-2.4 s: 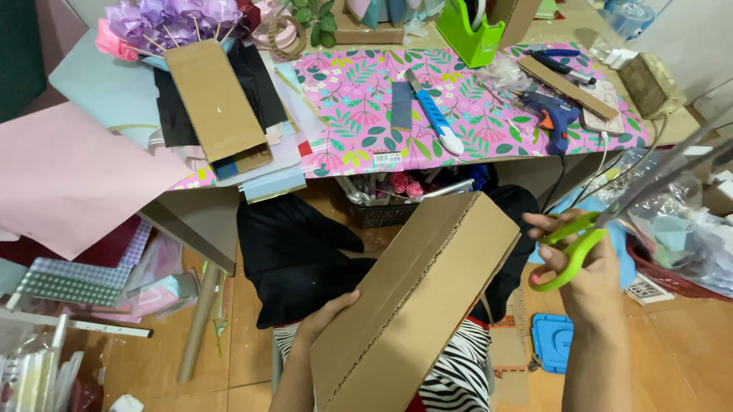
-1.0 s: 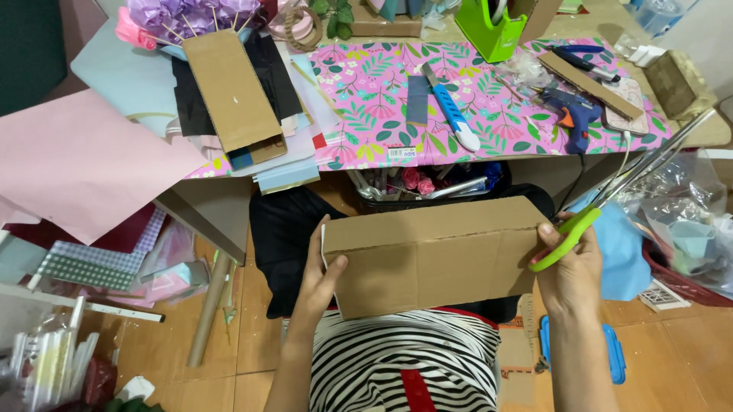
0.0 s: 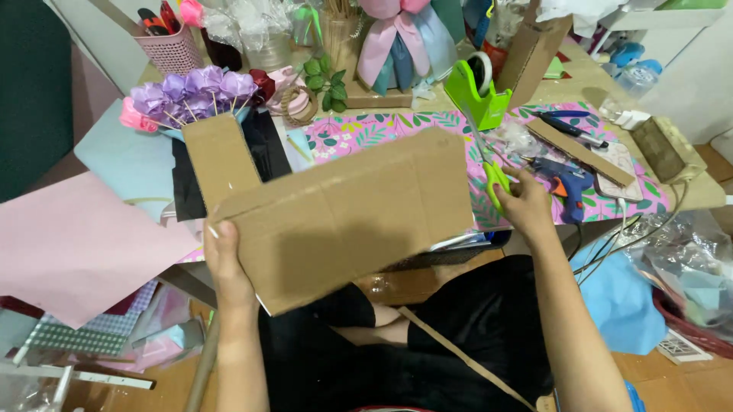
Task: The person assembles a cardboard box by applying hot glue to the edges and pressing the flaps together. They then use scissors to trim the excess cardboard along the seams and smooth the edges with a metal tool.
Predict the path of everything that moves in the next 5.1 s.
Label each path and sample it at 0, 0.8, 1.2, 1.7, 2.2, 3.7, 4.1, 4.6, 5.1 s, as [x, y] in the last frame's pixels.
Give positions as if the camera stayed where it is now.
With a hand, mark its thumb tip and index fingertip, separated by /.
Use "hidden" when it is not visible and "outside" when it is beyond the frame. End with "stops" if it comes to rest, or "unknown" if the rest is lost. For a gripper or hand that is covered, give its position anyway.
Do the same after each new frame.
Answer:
long brown cardboard box: [341, 217] [304, 44] [316, 47] [335, 76] [339, 70] [357, 60] [361, 69] [377, 26] [366, 64]
green-handled scissors: [488, 166] [472, 64] stops
blue and white utility knife: hidden [434, 114] [452, 100] [451, 117] [450, 117] [447, 81] [449, 65] [460, 65] [460, 65]
dark blue hot glue gun: [567, 183] [567, 183] [567, 183] [567, 183] [567, 183] [567, 183] [567, 183] [552, 156] [554, 130]
left hand: [223, 220]/[223, 194] [210, 86]/[200, 71] [250, 81]/[215, 71] [257, 109]/[238, 101] [262, 105]/[245, 94] [313, 83]/[279, 70] [309, 92]/[279, 62] [376, 57]/[376, 30] [428, 50]/[431, 36]
right hand: [494, 187]/[503, 171] [443, 128]/[436, 133] [465, 109]/[447, 121] [454, 138]/[444, 143] [457, 139]/[443, 141] [462, 146]/[454, 116] [458, 141]/[455, 120] [549, 178]/[566, 162] [550, 169]/[567, 153]

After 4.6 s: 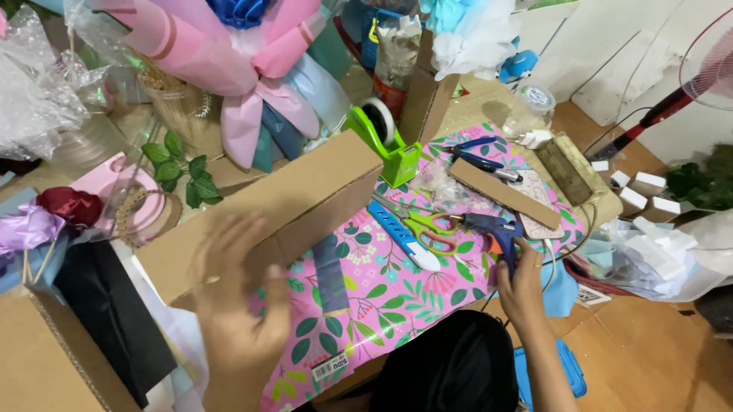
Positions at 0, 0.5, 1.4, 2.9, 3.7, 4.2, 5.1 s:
long brown cardboard box: [263, 217] [260, 223] [261, 225] [271, 231] [265, 234] [269, 236] [271, 236]
piece of clear tape: hidden hidden hidden hidden [429, 156] [390, 183] [388, 192]
left hand: [274, 267]/[263, 226] [343, 187]/[341, 164] [349, 212]/[336, 159] [384, 209]/[375, 179] [376, 218]/[371, 185] [378, 220]/[363, 150] [384, 224]/[381, 181]
right hand: [503, 262]/[516, 240] [502, 251]/[515, 230] [411, 145]/[410, 127] [429, 181]/[429, 175] [431, 163]/[446, 180] [396, 191]/[392, 202] [392, 190]/[392, 205]

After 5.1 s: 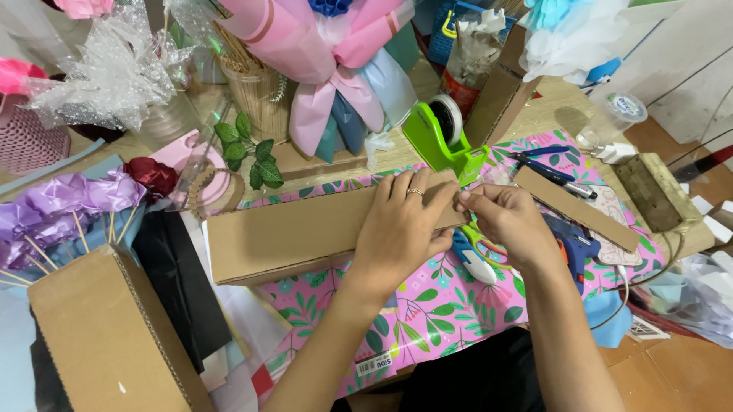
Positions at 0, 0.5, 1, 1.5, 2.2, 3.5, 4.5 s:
piece of clear tape: [456, 197] [457, 198] [457, 200] [452, 201] [452, 210] [443, 211] [443, 213]
left hand: [446, 230]/[452, 185] [448, 232]/[452, 187] [453, 224]/[441, 171] [449, 216]/[435, 165] [448, 212]/[431, 161] [457, 205]/[425, 151] [459, 213]/[424, 155]
right hand: [461, 196]/[458, 212] [464, 197]/[462, 212] [465, 200]/[458, 212] [474, 215]/[462, 199] [453, 223]/[454, 207] [433, 219]/[435, 211] [431, 226]/[436, 228]

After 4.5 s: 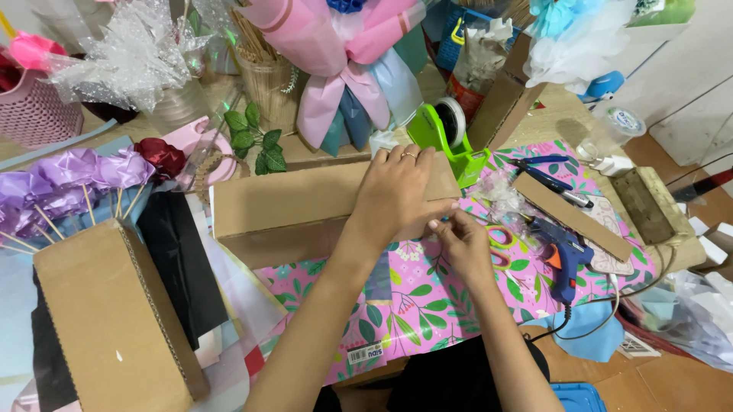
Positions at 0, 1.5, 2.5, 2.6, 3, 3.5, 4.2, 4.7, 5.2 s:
long brown cardboard box: [332, 209] [342, 193] [350, 187] [350, 187] [352, 185] [355, 184] [356, 183] [353, 192] [352, 194]
left hand: [460, 208]/[430, 151] [289, 241]/[287, 192] [333, 250]/[306, 228] [332, 250]/[305, 226] [336, 253]/[315, 226] [330, 265]/[321, 239] [327, 269]/[325, 250] [326, 273]/[322, 255] [326, 275]/[322, 257]
right hand: [432, 223]/[436, 225] [435, 179]/[440, 168] [496, 157]/[498, 135] [507, 174]/[508, 154] [494, 181]/[497, 180] [488, 173]/[494, 180] [495, 170]/[507, 156] [497, 156]/[503, 151] [495, 160]/[511, 151]

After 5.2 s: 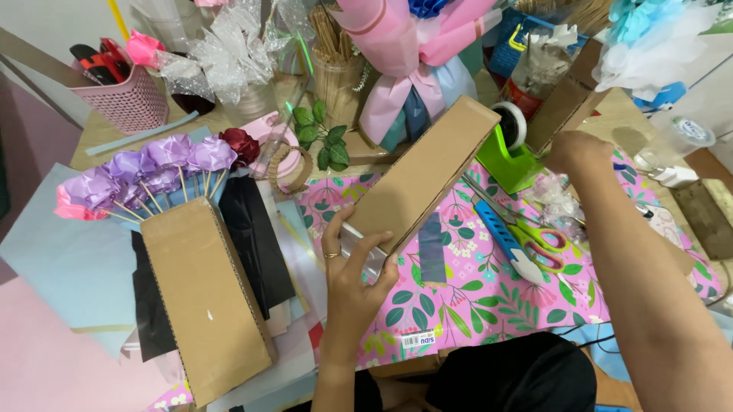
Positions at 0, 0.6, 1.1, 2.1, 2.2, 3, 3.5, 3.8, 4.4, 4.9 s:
long brown cardboard box: [420, 183] [425, 183] [429, 189] [428, 193] [434, 193] [440, 202] [433, 199] [431, 195] [422, 189] [405, 194]
piece of clear tape: hidden [553, 164] [392, 234] [407, 260] [412, 262] [427, 266] [409, 264] [402, 258] [386, 251] [351, 228]
left hand: [391, 258]/[390, 239] [391, 263]/[391, 243] [411, 276]/[366, 231] [410, 280]/[394, 242] [413, 283]/[398, 243] [421, 286]/[407, 247] [406, 278]/[399, 248] [404, 272]/[391, 244] [404, 258]/[376, 239] [374, 232]/[345, 215]
right hand: [547, 163]/[564, 156] [563, 159]/[570, 164] [406, 235]/[403, 255] [424, 255]/[408, 268] [429, 259]/[414, 271] [474, 264]/[475, 274] [439, 283]/[429, 269] [423, 276]/[421, 264] [405, 257]/[411, 276] [383, 271]/[399, 282]

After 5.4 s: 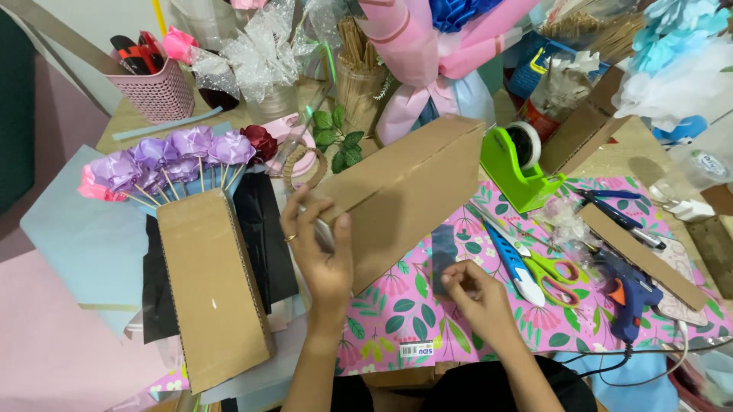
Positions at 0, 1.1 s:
long brown cardboard box: [399, 197] [423, 225]
left hand: [341, 217]/[331, 205] [319, 211]/[304, 198]
right hand: [445, 279]/[444, 281] [524, 239]/[530, 220]

